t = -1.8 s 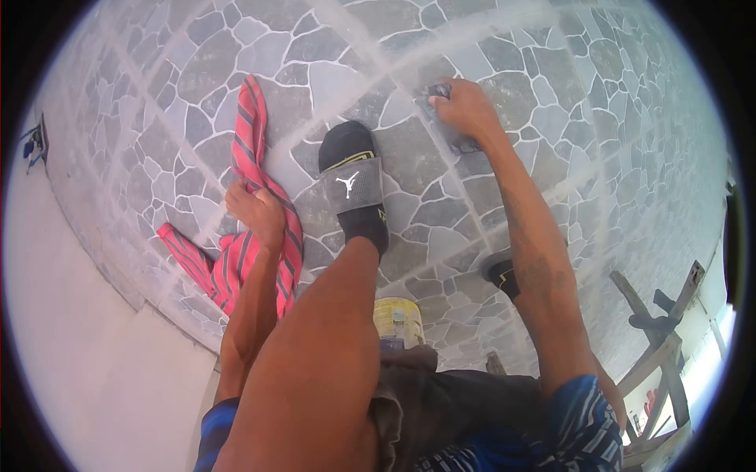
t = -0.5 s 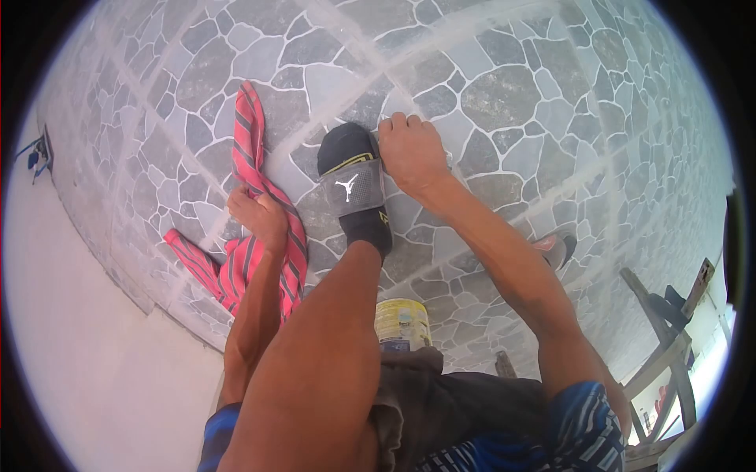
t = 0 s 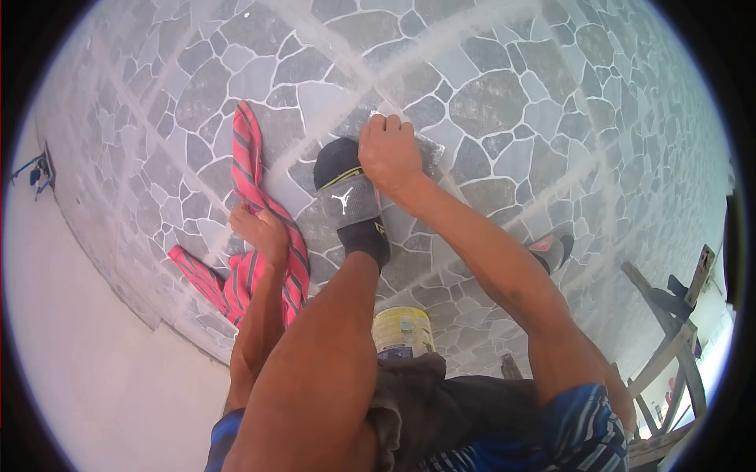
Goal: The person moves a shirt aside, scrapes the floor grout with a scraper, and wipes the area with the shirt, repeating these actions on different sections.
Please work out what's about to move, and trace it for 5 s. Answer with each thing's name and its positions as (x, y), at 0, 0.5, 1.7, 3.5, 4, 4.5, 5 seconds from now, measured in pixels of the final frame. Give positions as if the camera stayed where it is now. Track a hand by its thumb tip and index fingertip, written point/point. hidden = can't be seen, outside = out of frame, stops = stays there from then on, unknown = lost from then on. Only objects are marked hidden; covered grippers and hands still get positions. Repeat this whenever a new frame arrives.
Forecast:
pink shirt with gray stripes: (255, 248) (254, 248) (269, 231) (574, 184) (496, 92) (459, 74) (452, 70)
flat dark gray scraper: (406, 150) (408, 145) (584, 158) (661, 395) (575, 268) (553, 210) (545, 222)
left hand: (259, 213)/(245, 204) (259, 214)/(245, 203) (297, 132)/(294, 104) unknown
right hand: (378, 140)/(380, 128) (376, 150)/(379, 139) (588, 191)/(580, 171) (674, 395)/(681, 379) (589, 259)/(585, 252) (568, 201)/(563, 206) (565, 206)/(566, 204)

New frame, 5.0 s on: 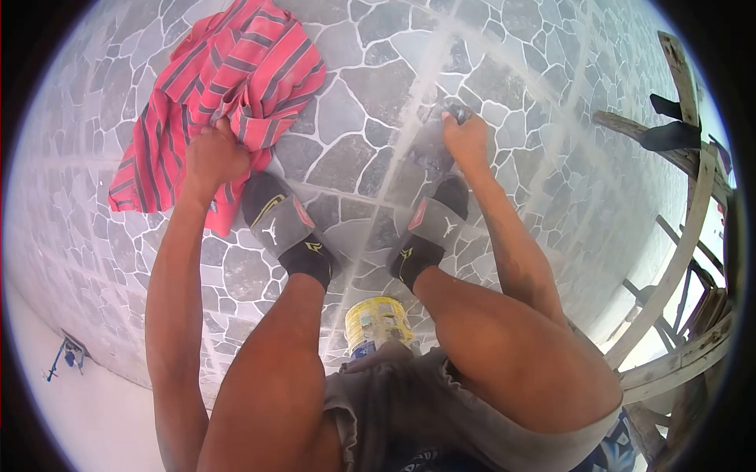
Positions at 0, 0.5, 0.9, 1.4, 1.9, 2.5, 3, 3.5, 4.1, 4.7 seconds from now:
flat dark gray scraper: (437, 139) (446, 102) (442, 149) (447, 104) (445, 110) (461, 55) (463, 72) (456, 96) (462, 59) (459, 48)
right hand: (444, 107)/(451, 103) (453, 74)/(458, 82) (426, 153)/(423, 141) (445, 108)/(437, 85) (442, 114)/(429, 91) (459, 62)/(449, 44) (465, 76)/(449, 56) (451, 99)/(437, 78) (452, 55)/(444, 38) (450, 45)/(449, 38)

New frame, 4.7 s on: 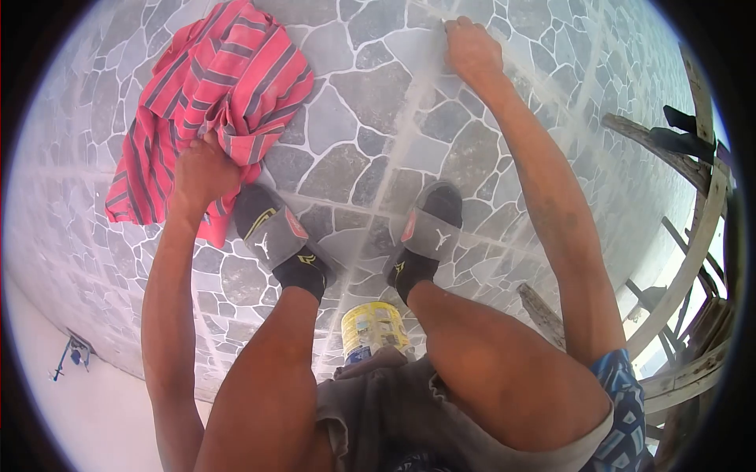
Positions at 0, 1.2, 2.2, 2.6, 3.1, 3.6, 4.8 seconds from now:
flat dark gray scraper: (461, 47) (442, 113) (450, 65) (438, 92) (432, 135) (438, 142) (448, 113)
right hand: (451, 44)/(450, 36) (432, 115)/(423, 94) (443, 70)/(435, 47) (430, 97)/(423, 80) (420, 133)/(417, 121) (420, 137)/(419, 124) (434, 109)/(431, 97)

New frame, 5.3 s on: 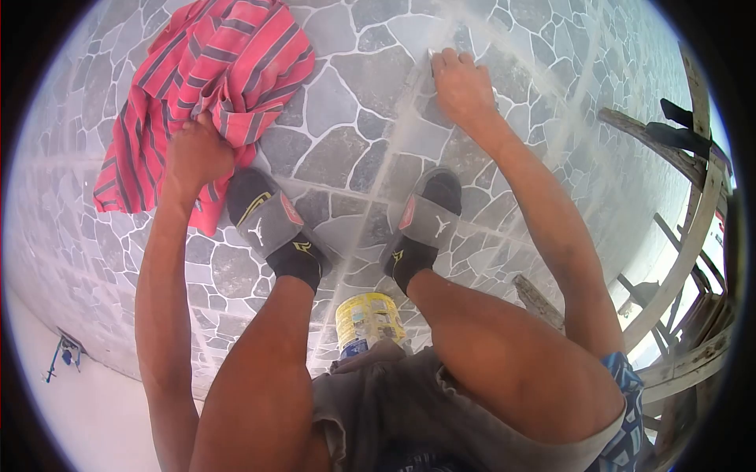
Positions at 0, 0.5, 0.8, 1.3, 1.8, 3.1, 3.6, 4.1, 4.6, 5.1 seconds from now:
flat dark gray scraper: (454, 78) (461, 53) (468, 36) (496, 37) (469, 60) (464, 50) (463, 51) (460, 48) (461, 41) (464, 51)
right hand: (443, 75)/(442, 68) (453, 54)/(450, 40) (460, 39)/(456, 27) (479, 21)/(476, 10) (469, 34)/(471, 36) (462, 23)/(471, 33) (456, 41)/(463, 51) (458, 32)/(468, 41) (463, 30)/(473, 35) (463, 37)/(472, 39)

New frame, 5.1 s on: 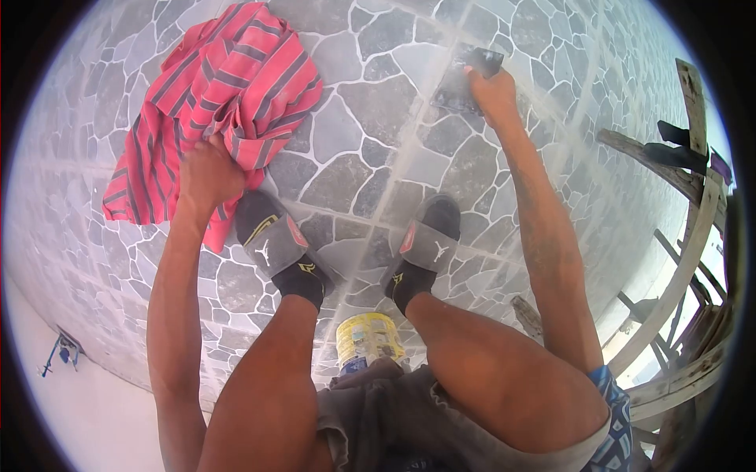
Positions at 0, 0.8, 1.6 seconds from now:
flat dark gray scraper: (465, 80) (463, 72) (460, 59)
right hand: (465, 66)/(474, 68) (462, 55)/(471, 61) (463, 51)/(469, 53)

